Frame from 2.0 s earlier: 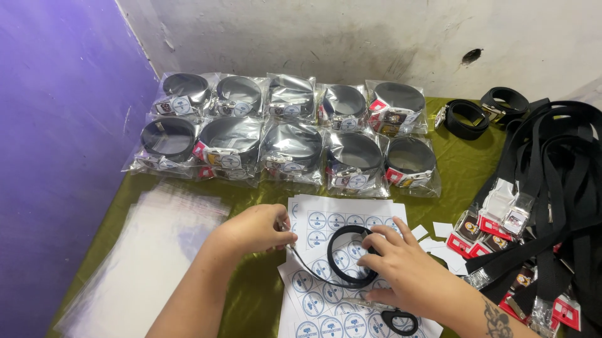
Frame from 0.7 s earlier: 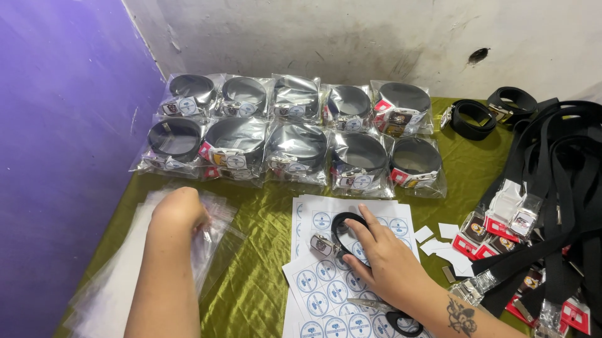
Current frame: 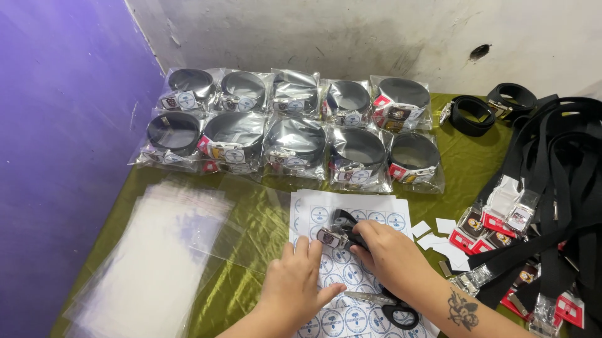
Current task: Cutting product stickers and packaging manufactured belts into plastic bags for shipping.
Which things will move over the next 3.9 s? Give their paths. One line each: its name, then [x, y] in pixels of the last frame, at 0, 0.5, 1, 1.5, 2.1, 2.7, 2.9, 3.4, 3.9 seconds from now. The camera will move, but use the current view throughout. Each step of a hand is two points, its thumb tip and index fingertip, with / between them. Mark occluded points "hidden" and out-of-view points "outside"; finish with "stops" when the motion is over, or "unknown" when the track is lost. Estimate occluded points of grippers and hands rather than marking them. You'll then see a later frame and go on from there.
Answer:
coiled black belt with metal buckle: [346, 234] [355, 240] [356, 244] [361, 257] [366, 244] [367, 242] [367, 243] [357, 251] [391, 241]
clear plastic bag: [259, 233] [268, 228] [275, 225] [272, 224] [273, 224] [262, 200] [281, 215] [290, 212] [289, 177]
left hand: [344, 284]/[312, 252] [303, 259]/[306, 253] [322, 266]/[320, 260] [295, 250]/[304, 229] [301, 262]/[306, 257] [254, 234]/[253, 205] [306, 261]/[321, 247] [316, 266]/[328, 244] [281, 239]/[280, 211]
right hand: [355, 250]/[358, 236] [367, 270]/[362, 239] [364, 263]/[361, 239] [365, 266]/[357, 248] [373, 257]/[369, 235] [374, 257]/[372, 234] [373, 256]/[370, 234] [363, 261]/[356, 244] [397, 257]/[399, 234]

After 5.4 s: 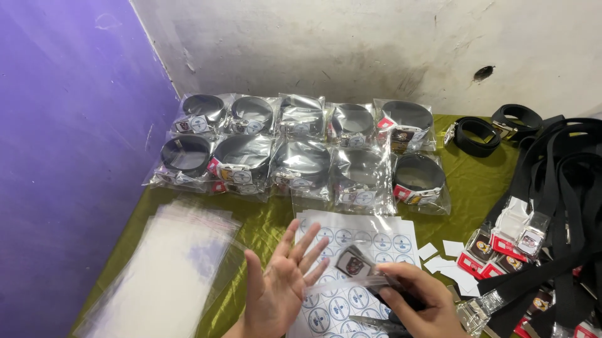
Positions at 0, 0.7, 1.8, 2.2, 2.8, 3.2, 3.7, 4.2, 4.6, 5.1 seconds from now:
coiled black belt with metal buckle: [374, 277] [361, 274] [342, 269] [341, 274] [335, 266] [342, 268] [342, 273] [339, 276] [340, 281] [344, 277]
clear plastic bag: [340, 235] [311, 247] [305, 248] [300, 254] [302, 252] [312, 257] [308, 255] [312, 257] [317, 265] [318, 260]
left hand: [248, 249]/[297, 219] [328, 276]/[327, 248] [314, 264]/[324, 264] [300, 272]/[323, 245] [296, 258]/[326, 240] [333, 295]/[336, 250] [314, 284]/[326, 246] [327, 304]/[329, 246] [327, 301]/[333, 247] [329, 314]/[350, 279]
right hand: [385, 296]/[379, 271] [379, 301]/[394, 257] [363, 313]/[364, 289] [369, 322]/[371, 301] [370, 309]/[371, 282] [372, 318]/[362, 297] [368, 321]/[357, 301] [392, 319]/[372, 274] [412, 305]/[385, 278] [367, 325]/[357, 299]

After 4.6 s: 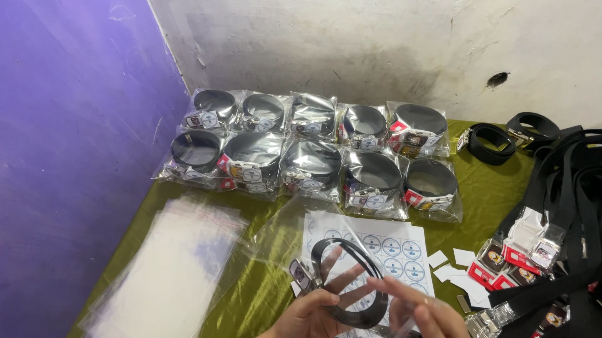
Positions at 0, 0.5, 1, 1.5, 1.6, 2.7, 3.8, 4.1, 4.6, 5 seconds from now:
coiled black belt with metal buckle: [346, 282] [349, 278] [358, 273] [361, 281] [352, 282] [346, 271] [344, 262] [342, 262] [334, 253] [335, 253]
clear plastic bag: [323, 265] [323, 261] [342, 272] [341, 267] [336, 266] [366, 282] [369, 268] [371, 266] [368, 260] [366, 259]
left hand: [332, 301]/[338, 248] [334, 315]/[355, 280] [319, 281]/[342, 262] [320, 294]/[316, 235] [314, 292]/[316, 233] [343, 291]/[364, 276] [311, 258]/[313, 235] [311, 265]/[310, 240] [302, 261]/[300, 242] [302, 249]/[301, 256]
right hand: [419, 308]/[392, 281] [371, 326]/[362, 300] [377, 318]/[370, 300] [366, 330]/[363, 315] [367, 334]/[359, 322] [358, 322]/[363, 302] [373, 289]/[372, 250] [376, 286]/[374, 277] [375, 280]/[365, 258] [376, 278]/[367, 260]

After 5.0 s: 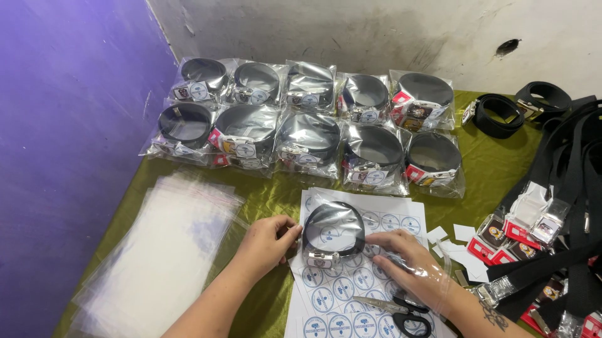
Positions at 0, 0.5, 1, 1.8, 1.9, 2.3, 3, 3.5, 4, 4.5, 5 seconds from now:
coiled black belt with metal buckle: [333, 235] [333, 234] [335, 232] [334, 234] [333, 234] [332, 224] [328, 217] stops
clear plastic bag: [365, 240] [366, 240] [367, 240] [369, 241] [367, 241] [370, 227] [367, 221] stops
black-handled scissors: [397, 309] [397, 309] [397, 309] [397, 309] [397, 309] [397, 309] [394, 296] [389, 294] [371, 301] [367, 296] [365, 293]
partly cut sheet of round blue stickers: [351, 300] [351, 300] [351, 300] [351, 300] [351, 300] [351, 300] [355, 298] [336, 282] [336, 293] [343, 298] [344, 299]
single round blue logo sticker: hidden hidden hidden hidden hidden hidden hidden [338, 233] [354, 251] [362, 258] [364, 260]
left hand: [298, 231]/[298, 238] [300, 233]/[298, 237] [299, 255]/[299, 241] [314, 260]/[309, 210] [319, 277]/[324, 213] [327, 263]/[327, 209] [330, 323]/[328, 295] [321, 255]/[323, 261] [333, 273]/[321, 268] [339, 277]/[330, 273] [341, 280]/[332, 275]
right hand: [376, 259]/[366, 241] [382, 266]/[363, 239] [384, 260]/[368, 239] [398, 261]/[366, 242] [398, 264]/[365, 241] [456, 247]/[429, 244] [411, 314]/[410, 292] [391, 325]/[380, 305] [374, 331]/[369, 325] [370, 327]/[371, 322] [373, 323]/[370, 320]

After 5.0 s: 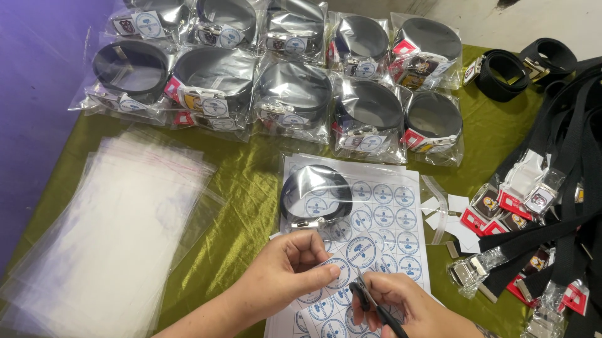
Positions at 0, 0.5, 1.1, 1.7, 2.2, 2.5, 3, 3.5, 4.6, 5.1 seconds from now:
black-handled scissors: [370, 300] [369, 301] [365, 298] [365, 291] [375, 300] [376, 300] [373, 299] [391, 281] [386, 291] [386, 291]
partly cut sheet of round blue stickers: [337, 297] [336, 299] [335, 300] [335, 300] [336, 311] [337, 311] [338, 316] [344, 292] stops
single round blue logo sticker: [361, 252] [361, 253] [357, 253] [358, 252] [358, 266] [359, 266] [363, 272] [352, 266] [412, 214] [343, 238]
left hand: [333, 274]/[323, 268] [334, 275]/[321, 271] [332, 275]/[320, 269] [332, 277]/[318, 270] [331, 291]/[357, 268] [332, 291]/[360, 267] [335, 297]/[363, 274] [341, 285]/[356, 266] [292, 254]/[284, 192] [283, 257]/[279, 196]
right hand: [374, 330]/[364, 316] [374, 330]/[368, 317] [367, 328]/[375, 316] [366, 326]/[376, 313] [375, 330]/[392, 320] [374, 330]/[392, 319] [375, 330]/[392, 321] [405, 303]/[404, 277] [429, 216]/[422, 211] [357, 239]/[355, 235]

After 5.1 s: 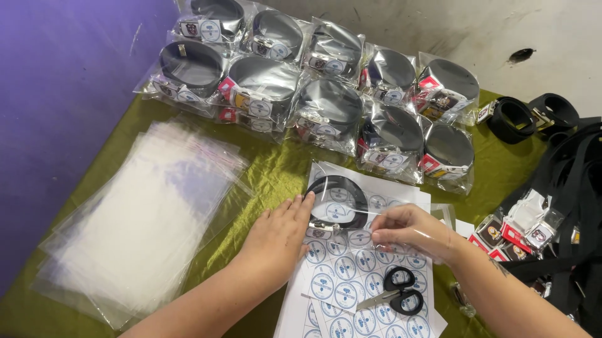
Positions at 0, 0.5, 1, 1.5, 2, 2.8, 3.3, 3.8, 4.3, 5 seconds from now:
coiled black belt with metal buckle: [336, 204] [334, 204] [336, 206] [344, 244] [334, 246] [374, 184] [366, 205] [363, 208] [368, 207] [372, 212]
clear plastic bag: [372, 214] [370, 215] [372, 218] [379, 234] [369, 234] [395, 170] [392, 177] [388, 174] [387, 171] [392, 177]
single round blue logo sticker: [361, 238] [337, 238] [335, 240] hidden hidden hidden hidden hidden hidden hidden
left hand: [306, 249]/[308, 193] [302, 250]/[308, 194] [303, 249]/[306, 196] [341, 243]/[318, 226] [350, 200]/[346, 200] [347, 182]/[350, 176] [349, 185]/[350, 176] [341, 182]/[334, 169] [337, 180]/[344, 157] [351, 186]/[352, 181]
right hand: [374, 240]/[373, 237] [353, 240]/[351, 240] [382, 241]/[366, 235] [465, 268]/[454, 264] [411, 263]/[398, 266] [452, 197]/[448, 189] [441, 200]/[438, 186] [436, 203]/[444, 193] [437, 207]/[439, 186] [443, 212]/[441, 197]

